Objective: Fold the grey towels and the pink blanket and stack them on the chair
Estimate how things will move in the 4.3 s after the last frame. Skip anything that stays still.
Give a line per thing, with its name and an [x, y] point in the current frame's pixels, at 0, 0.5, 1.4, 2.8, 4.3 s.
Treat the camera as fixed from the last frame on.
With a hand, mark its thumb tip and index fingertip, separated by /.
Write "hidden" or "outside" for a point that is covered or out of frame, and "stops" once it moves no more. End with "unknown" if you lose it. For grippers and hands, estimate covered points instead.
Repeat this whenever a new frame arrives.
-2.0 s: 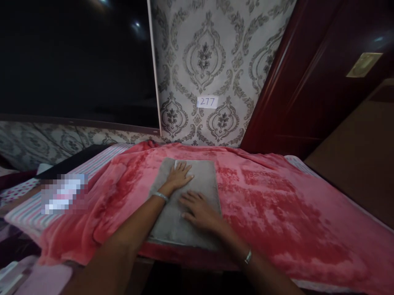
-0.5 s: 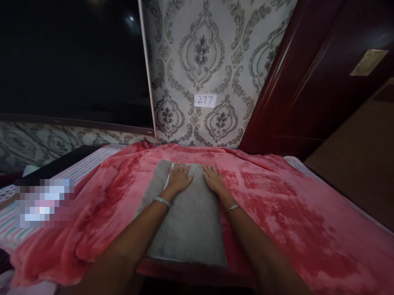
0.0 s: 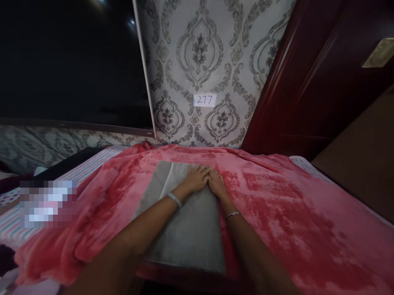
left hand: [206, 178]/[208, 170] [183, 175]/[179, 167] [190, 200]/[186, 185] [173, 215]/[175, 200] [167, 175]/[164, 166]
right hand: [208, 176]/[205, 168] [207, 177]/[205, 169] [206, 188]/[204, 179] [201, 188]/[200, 177] [191, 180]/[192, 171]

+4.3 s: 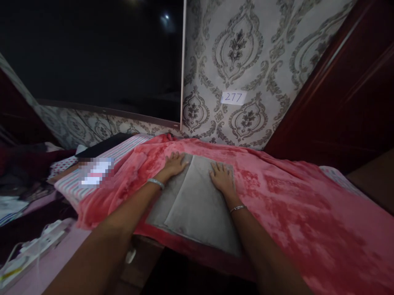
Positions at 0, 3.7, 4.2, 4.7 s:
folded grey towel: [196, 199] [206, 198] [196, 198] [195, 200]
left hand: [189, 164]/[186, 156] [182, 177]/[184, 171] [172, 183]/[174, 180] [169, 193]/[172, 180]
right hand: [211, 172]/[212, 164] [239, 185]/[232, 178] [227, 195]/[224, 190] [225, 207]/[227, 189]

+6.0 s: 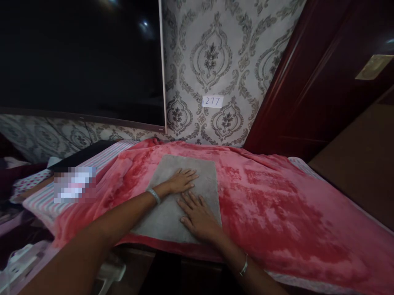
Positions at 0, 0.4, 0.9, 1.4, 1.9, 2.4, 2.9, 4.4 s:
left hand: [194, 185]/[199, 177] [196, 175]/[197, 165] [197, 174]/[195, 164] [168, 168]/[165, 160] [179, 181]/[181, 171] [179, 211]/[184, 193] [159, 217]/[158, 198] [161, 216]/[159, 202]
right hand: [179, 219]/[177, 200] [192, 195]/[189, 183] [197, 173]/[199, 165] [198, 172]/[199, 164] [192, 230]/[186, 206] [184, 226]/[181, 203] [183, 230]/[177, 209] [188, 235]/[179, 209]

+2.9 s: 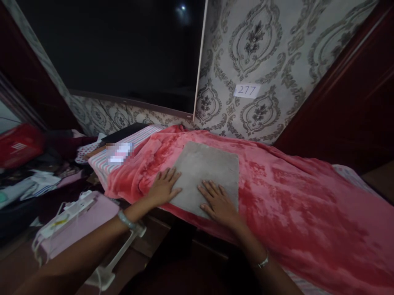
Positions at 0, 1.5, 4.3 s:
folded grey towel: [204, 176] [205, 175] [214, 180]
right hand: [200, 205]/[197, 187] [205, 209]/[199, 187] [257, 187]/[253, 185]

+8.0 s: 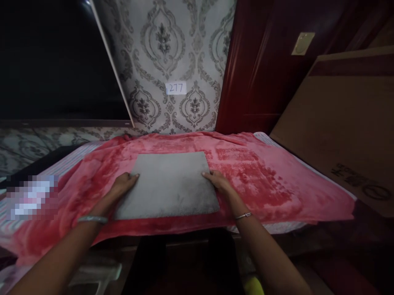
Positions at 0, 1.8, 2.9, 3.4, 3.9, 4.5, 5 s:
folded grey towel: [169, 184] [171, 185] [171, 187] [168, 186] [180, 179] [185, 193] [182, 194]
left hand: [136, 175]/[132, 180] [187, 172]/[186, 161] [142, 171]/[138, 165] [139, 174]/[137, 175] unknown
right hand: [200, 174]/[201, 176] [200, 157]/[203, 157] [201, 162]/[203, 164] [196, 168]/[197, 169] [221, 173]/[221, 168] [210, 195]/[215, 191] [207, 200]/[211, 193]

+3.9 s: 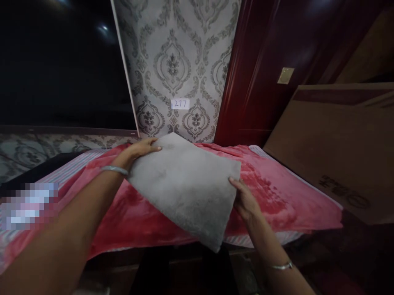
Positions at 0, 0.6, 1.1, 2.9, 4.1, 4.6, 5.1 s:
folded grey towel: [188, 185] [189, 201] [187, 200] [186, 209] hidden hidden hidden
right hand: [226, 179]/[224, 176] [215, 202]/[218, 198] [212, 206]/[215, 201] [202, 178]/[203, 176] unknown

